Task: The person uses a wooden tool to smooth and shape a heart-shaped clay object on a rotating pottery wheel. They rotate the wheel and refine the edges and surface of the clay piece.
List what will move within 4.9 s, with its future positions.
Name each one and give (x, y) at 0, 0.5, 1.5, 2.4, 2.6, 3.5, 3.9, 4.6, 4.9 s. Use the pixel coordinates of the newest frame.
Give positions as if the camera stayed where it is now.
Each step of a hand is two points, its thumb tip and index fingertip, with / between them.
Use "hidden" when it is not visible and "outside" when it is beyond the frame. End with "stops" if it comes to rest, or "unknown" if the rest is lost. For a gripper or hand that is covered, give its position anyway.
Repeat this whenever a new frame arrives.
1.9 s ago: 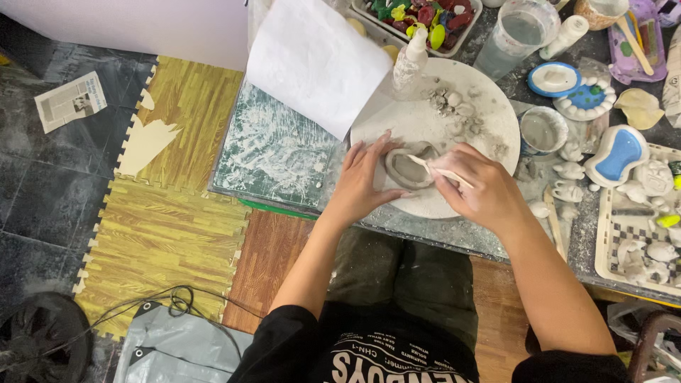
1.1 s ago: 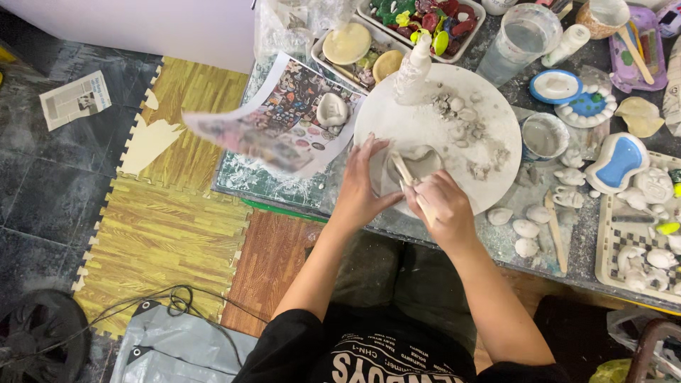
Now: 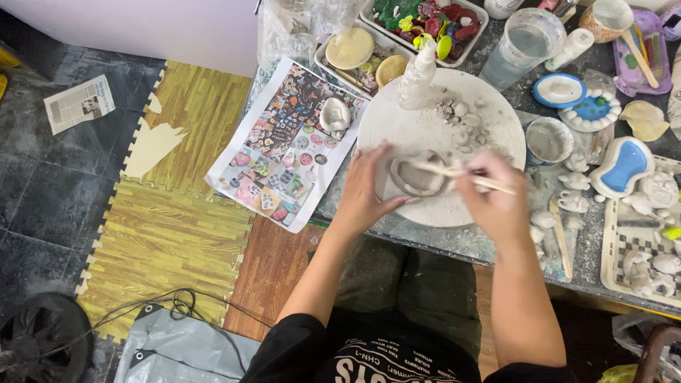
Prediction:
wooden sculpting tool: (460, 176) (489, 199) (480, 195) (505, 202) (522, 183) (510, 170) (513, 169) (502, 157) (520, 150)
heart-shaped clay dish: (418, 174) (419, 176) (441, 183) (466, 172) (483, 165) (486, 145) (486, 145) (480, 123) (472, 121)
left hand: (412, 202)/(385, 143) (409, 203)/(394, 153) (419, 216)/(403, 167) (453, 217)/(438, 138) (476, 232)/(444, 152) (481, 213)/(448, 163) (480, 251)/(477, 201) (467, 105)/(475, 87) (483, 83)/(484, 83)
right hand: (456, 170)/(460, 175) (492, 197)/(491, 198) (481, 194)/(481, 191) (511, 194)/(505, 200) (530, 172)/(525, 179) (500, 169)/(499, 163) (509, 169)/(507, 161) (488, 160)/(487, 149) (519, 152)/(515, 143)

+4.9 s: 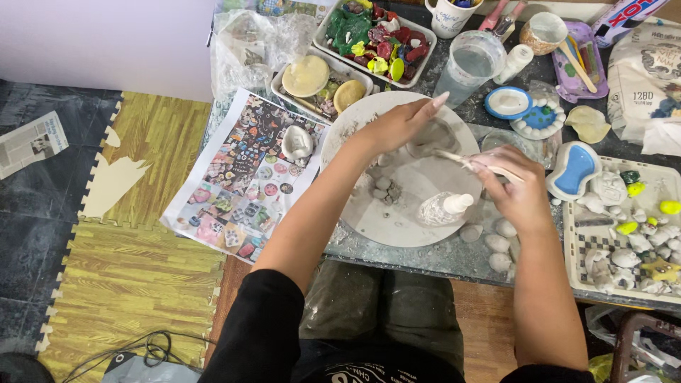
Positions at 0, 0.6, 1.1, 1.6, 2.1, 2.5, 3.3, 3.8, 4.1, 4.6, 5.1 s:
wooden sculpting tool: (475, 165) (482, 162) (470, 166) (466, 181) (466, 180) (470, 175) (466, 167) (457, 165) stops
left hand: (435, 104)/(439, 102) (436, 89)/(439, 108) (445, 91)/(446, 110) (448, 96)/(448, 115) (449, 95)/(447, 113) (448, 95)/(446, 111) (453, 95)/(452, 118) stops
right hand: (474, 166)/(470, 159) (485, 162)/(479, 157) (464, 169)/(459, 163) (455, 189)/(449, 178) (462, 181)/(468, 177) (466, 170)/(473, 173) (456, 173)/(452, 167) (452, 173)/(444, 166) (452, 177)/(441, 173) (457, 176)/(447, 170) (455, 176)/(446, 170)

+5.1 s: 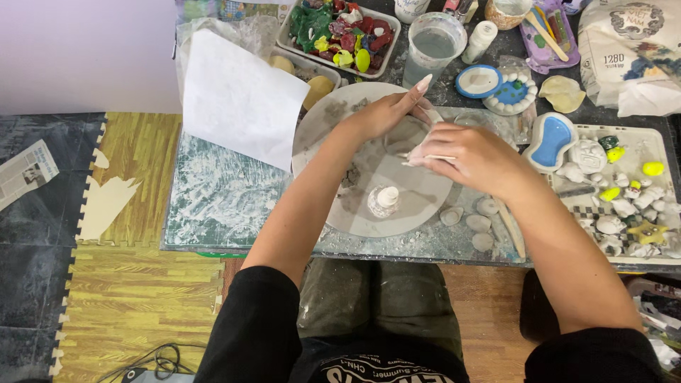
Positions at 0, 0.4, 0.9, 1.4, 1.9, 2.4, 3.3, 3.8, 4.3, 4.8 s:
wooden sculpting tool: (429, 156) (434, 155) (432, 150) (439, 152) (448, 194) (450, 191) (452, 208) (431, 218) stops
heart-shaped clay dish: (405, 137) (406, 136) (405, 137) (409, 142) (408, 143) (410, 148) (407, 167) (407, 167) (398, 179) (385, 187)
left hand: (421, 85)/(426, 110) (425, 87)/(428, 110) (424, 87)/(431, 114) (426, 91)/(429, 116) (427, 90)/(431, 117) (435, 97)/(440, 124) (311, 184)/(305, 152) (346, 205)/(296, 176) (382, 198)/(366, 160) (354, 183)/(356, 149)
right hand: (425, 165)/(415, 160) (431, 164)/(421, 158) (427, 159)/(420, 155) (422, 154)/(421, 149) (441, 201)/(451, 196) (457, 205)/(456, 199) (454, 213)/(453, 205) (432, 225)/(428, 210) (441, 222)/(438, 216) (436, 222)/(431, 213)

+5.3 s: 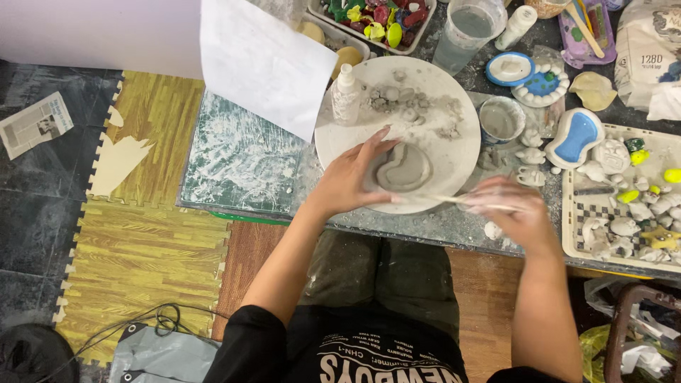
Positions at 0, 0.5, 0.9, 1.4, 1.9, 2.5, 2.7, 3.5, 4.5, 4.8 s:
wooden sculpting tool: (463, 202) (471, 194) (442, 204) (446, 213) (439, 208) (453, 173) (429, 160) (429, 214) (487, 210) (483, 209)
heart-shaped clay dish: (404, 168) (397, 170) (399, 169) (400, 169) (400, 170) (381, 169) (382, 167) (391, 167) (397, 170) (385, 169)
left hand: (397, 200)/(386, 126) (384, 209)/(384, 124) (382, 212)/(389, 127) (386, 219)/(390, 131) (388, 215)/(391, 133) (379, 203)/(366, 128) (386, 199)/(361, 130) (393, 193)/(372, 139) (392, 143)/(402, 123) (393, 135)/(416, 133)
right hand: (472, 208)/(468, 205) (472, 200)/(468, 198) (445, 209)/(440, 198) (442, 214)/(440, 205) (439, 211)/(437, 208) (450, 177)/(449, 165) (426, 166)/(421, 152) (428, 217)/(430, 211) (503, 210)/(491, 207) (496, 206)/(484, 204)

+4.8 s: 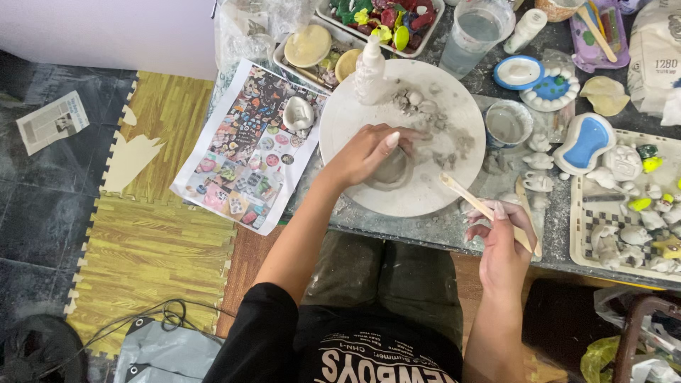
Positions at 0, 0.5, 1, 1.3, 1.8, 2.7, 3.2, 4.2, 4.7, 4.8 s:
wooden sculpting tool: (486, 212) (438, 184) (421, 188) (433, 176) (442, 180) (385, 185) (385, 193) (408, 191) (396, 166) (389, 168)
heart-shaped clay dish: (389, 169) (377, 164) (381, 163) stops
left hand: (397, 136)/(421, 135) (369, 167)/(353, 127) (388, 190)/(350, 141) (384, 190)/(350, 137) (380, 190)/(351, 140) (387, 193)/(340, 143) stops
right hand: (500, 209)/(488, 207) (439, 192)/(438, 173) (421, 196)/(421, 179) (434, 185)/(436, 169) (445, 192)/(448, 171) (383, 188)/(390, 190) (384, 199)/(390, 198) (410, 192)/(410, 193) (395, 167)/(403, 168) (388, 171)/(398, 172)

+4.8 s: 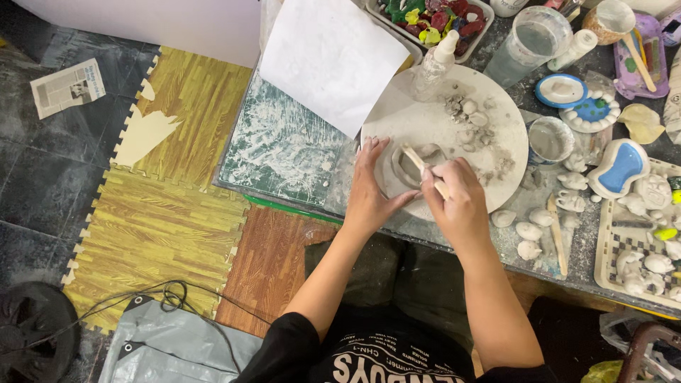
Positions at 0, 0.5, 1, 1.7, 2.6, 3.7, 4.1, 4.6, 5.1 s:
wooden sculpting tool: (427, 172) (427, 179) (426, 189) (450, 197) (474, 199) (498, 195) (449, 198) (471, 207) (495, 193)
left hand: (419, 197)/(381, 142) (419, 197)/(381, 142) (419, 198)/(380, 138) (418, 200)/(383, 139) (418, 207)/(389, 140) (412, 205)/(396, 144) (422, 206)/(394, 138) (433, 205)/(405, 140) (431, 201)/(403, 137)
right hand: (425, 175)/(435, 177) (428, 182)/(431, 178) (428, 196)/(431, 187) (453, 197)/(454, 195) (476, 203)/(474, 200) (508, 205)/(500, 194) (460, 207)/(458, 197) (481, 216)/(477, 206) (506, 196)/(499, 190)

